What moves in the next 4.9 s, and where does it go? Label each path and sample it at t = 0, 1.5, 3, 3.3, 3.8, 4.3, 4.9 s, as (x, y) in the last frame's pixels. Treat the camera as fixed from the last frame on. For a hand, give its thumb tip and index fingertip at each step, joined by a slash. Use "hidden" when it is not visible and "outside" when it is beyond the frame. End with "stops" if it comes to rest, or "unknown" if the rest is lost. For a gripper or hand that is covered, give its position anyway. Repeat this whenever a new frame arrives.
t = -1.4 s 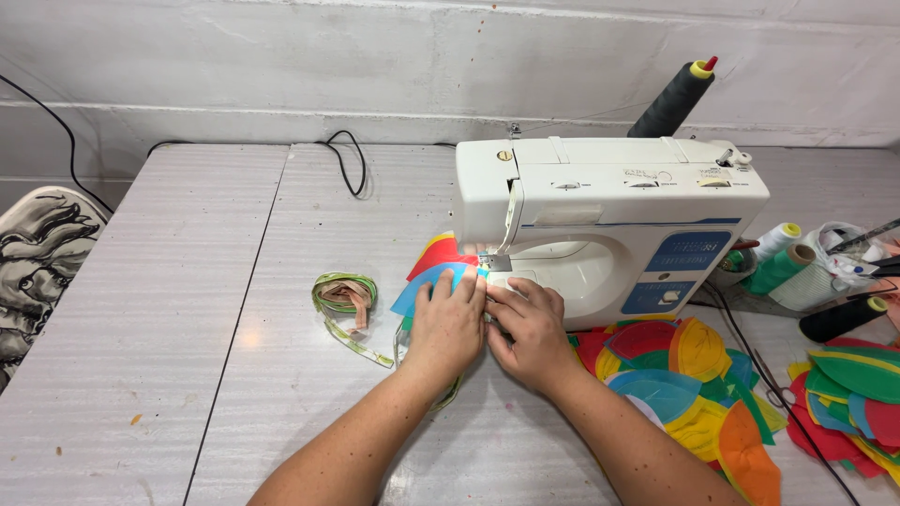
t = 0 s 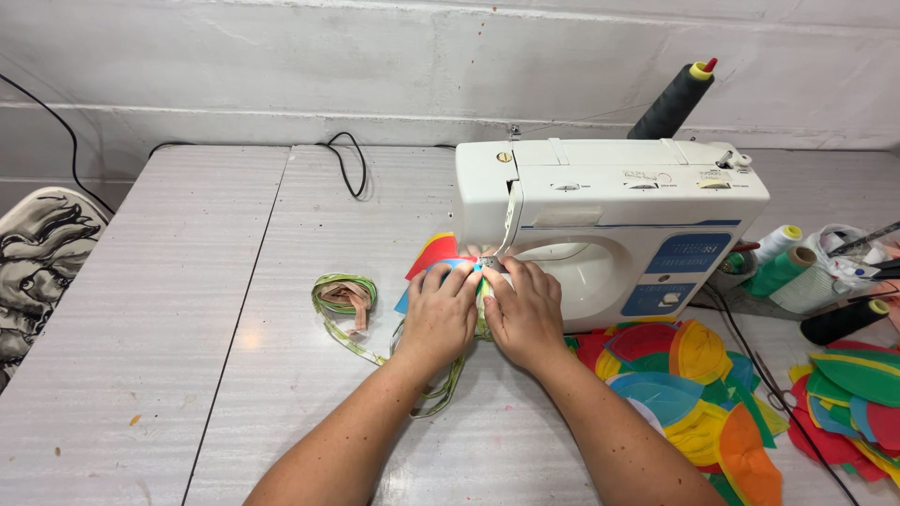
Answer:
pile of fabric leaves with pink pieces: (678, 401) (678, 401) (678, 401) (639, 428) (563, 435) (551, 431) (551, 431)
yellow fabric leaf: (697, 430) (697, 430) (697, 430) (669, 444) (587, 455) stops
orange and yellow fabric leaf: (699, 350) (699, 350) (699, 350) (661, 358) (581, 369) (577, 380) (614, 369)
red fabric leaf: (643, 340) (643, 340) (643, 340) (609, 357) (521, 369) stops
left hand: (473, 299)/(479, 276) (471, 295)/(482, 272) (491, 310)/(492, 292) (494, 311)/(493, 292) (492, 309)/(492, 290) (497, 325)/(483, 293) (494, 317)/(481, 292)
right hand: (487, 298)/(485, 271) (481, 304)/(483, 285) (705, 373)/(711, 331) (641, 449)/(654, 372) (590, 396)/(586, 354) (582, 370)/(573, 362) (637, 346)/(618, 344)

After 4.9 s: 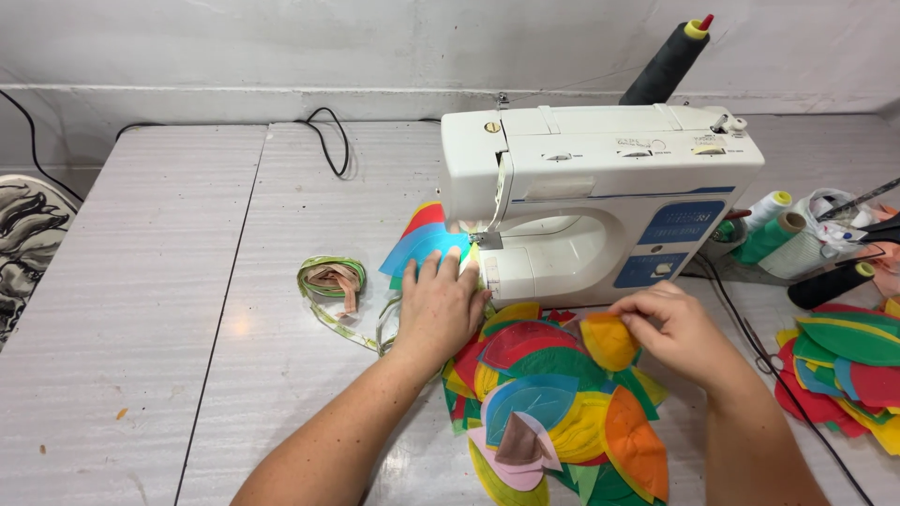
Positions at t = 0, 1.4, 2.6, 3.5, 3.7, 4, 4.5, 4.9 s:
multicolored fabric leaf garland: (423, 242) (424, 239) (432, 224) (423, 229) stops
yellow fabric leaf: (581, 424) (598, 300) (447, 274) (415, 257) (414, 255) (413, 252) stops
orange and yellow fabric leaf: (607, 340) (653, 380) (514, 356) stops
left hand: (486, 293)/(472, 268) (478, 285)/(476, 267) (430, 270)/(429, 242) (469, 278)/(470, 255) stops
right hand: (630, 316)/(611, 315) (620, 331)/(622, 315) (517, 305)/(510, 289) (482, 319)/(470, 282) (484, 313)/(470, 282) (493, 306)/(472, 289) (490, 310)/(475, 297) (484, 315)/(474, 295)

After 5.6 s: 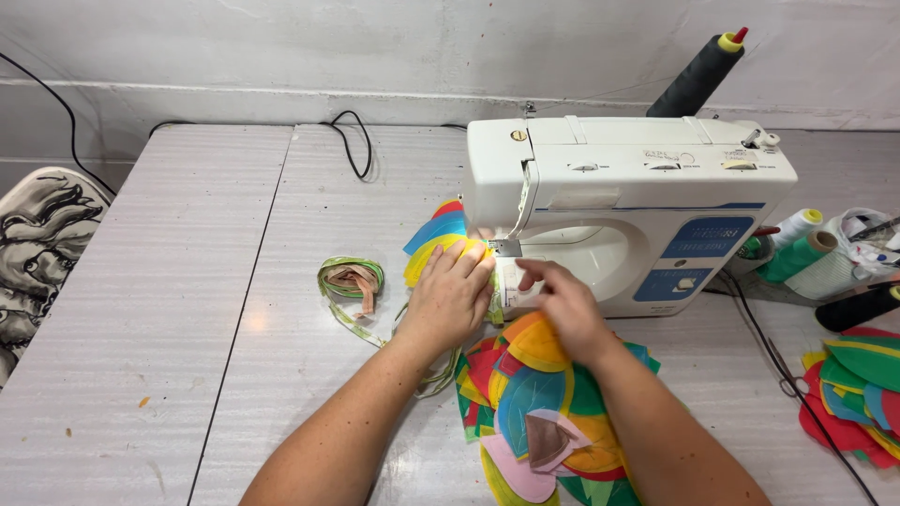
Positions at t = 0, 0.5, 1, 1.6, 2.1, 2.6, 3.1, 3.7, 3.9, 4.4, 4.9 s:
yellow fabric leaf: (430, 252) (431, 250) (432, 247) (431, 246) (432, 244) (448, 240) (435, 240) stops
orange and yellow fabric leaf: (536, 342) (570, 317) (602, 306) (591, 295) (561, 283) (467, 298) (468, 274) (465, 266) (465, 264) (451, 258) (445, 256)
left hand: (492, 286)/(493, 259) (490, 287)/(491, 260) (493, 290)/(491, 261) (492, 288)/(491, 263) (488, 281)/(491, 262) (468, 275)/(465, 269) (470, 275)/(479, 265) (473, 276)/(484, 269) (473, 275)/(486, 264) stops
right hand: (535, 302)/(515, 271) (589, 300)/(571, 271) (626, 293)/(627, 264) (621, 293)/(621, 274) (581, 306)/(581, 300) (509, 310)/(493, 296) (486, 296)/(484, 274) (489, 300)/(490, 280) stops

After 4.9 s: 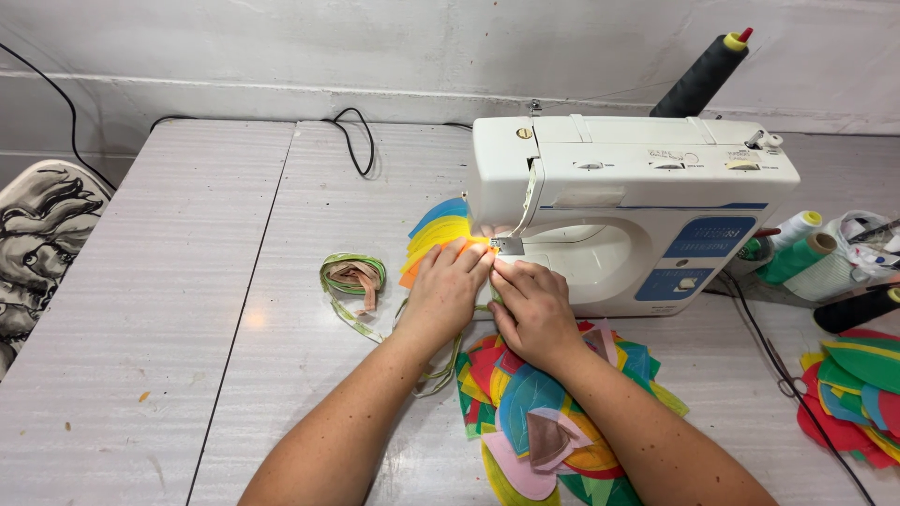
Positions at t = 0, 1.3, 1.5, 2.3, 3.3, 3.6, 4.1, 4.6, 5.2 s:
green fabric leaf with red edge: (594, 384) (594, 384) (594, 384) (594, 384) (573, 331) (522, 312) (484, 290) (479, 279) (474, 270)
left hand: (476, 279)/(491, 259) (490, 282)/(493, 261) (491, 283)/(494, 260) (496, 286)/(494, 257) (497, 286)/(494, 256) (490, 280)/(494, 254) (479, 288)/(481, 266) (462, 275)/(480, 266) (472, 271)/(481, 259)
right hand: (487, 302)/(490, 274) (495, 290)/(499, 278) (505, 296)/(505, 285) (611, 327)/(600, 314) (605, 323)/(586, 306) (546, 295)/(538, 268) (503, 278)/(510, 241) (508, 303)/(500, 292) (499, 309)/(496, 288)

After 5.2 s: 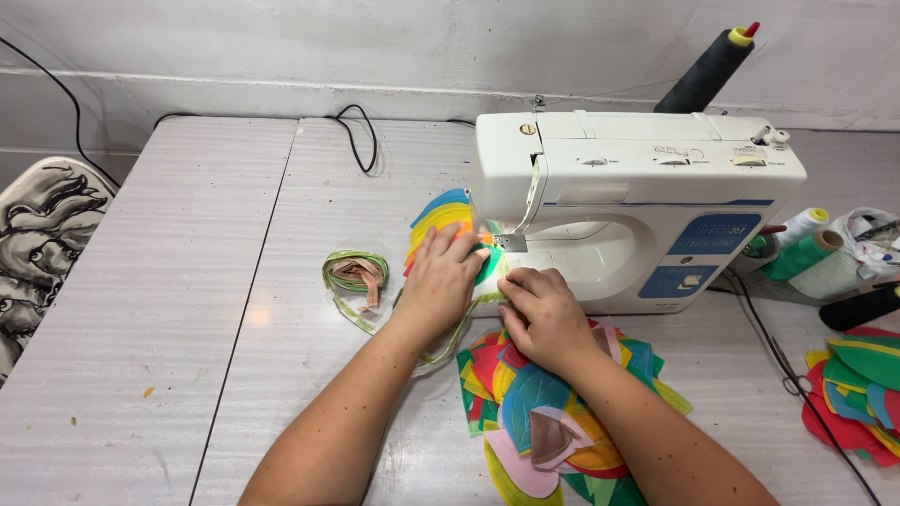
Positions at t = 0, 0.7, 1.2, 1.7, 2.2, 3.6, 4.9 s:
green fabric leaf with red edge: (478, 267) (461, 260) (458, 258) (458, 258) (458, 257) (462, 254) (460, 249)
left hand: (475, 268)/(485, 257) (485, 274)/(492, 258) (484, 273)/(496, 256) (484, 273)/(495, 256) (482, 271)/(493, 256) (486, 268)/(489, 257) (497, 278)/(499, 257)
right hand: (503, 306)/(500, 286) (500, 308)/(499, 284) (499, 309)/(497, 282) (498, 307)/(496, 280) (509, 283)/(502, 267) (497, 290)/(496, 263) (498, 357)/(495, 356)

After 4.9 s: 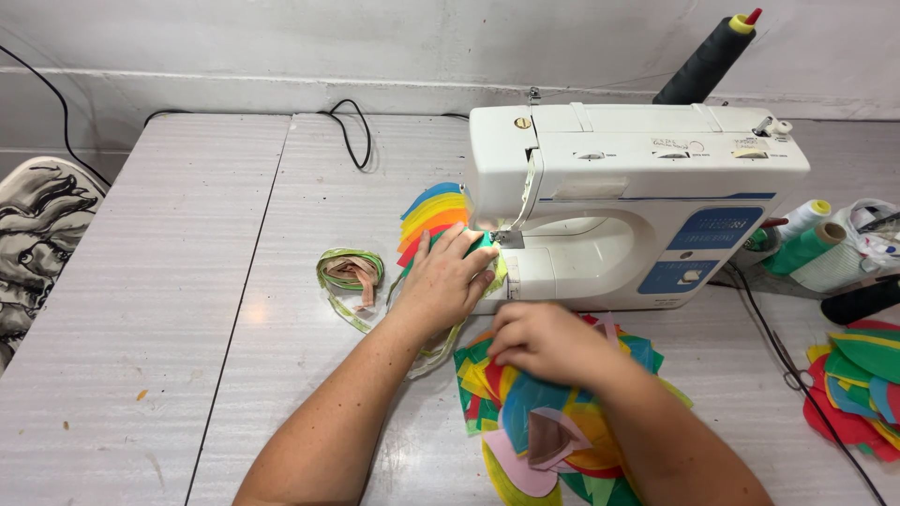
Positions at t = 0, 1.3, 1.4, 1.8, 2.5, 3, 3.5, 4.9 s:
green patterned ribbon: (349, 271) (349, 271) (349, 271) (330, 269) (347, 272) stops
green fabric leaf with red edge: (453, 246) (458, 240) (458, 240) (458, 240) (458, 240) (447, 229) stops
red fabric leaf: (509, 363) (539, 334) (533, 328) (433, 257) (473, 261) (471, 251) (464, 243) (452, 239)
left hand: (493, 274)/(494, 253) (518, 289)/(509, 281) (525, 315)/(525, 289) (434, 256)/(428, 228) (446, 255)/(454, 242) (478, 271)/(479, 262) (477, 269)/(487, 261) (499, 278)/(496, 252)
right hand: (494, 355)/(491, 354) (544, 298)/(535, 287) (536, 293)/(532, 279) (503, 297)/(482, 274) (506, 330)/(508, 337) (503, 332)/(506, 338) (500, 335)/(502, 340) (488, 355)/(479, 356)

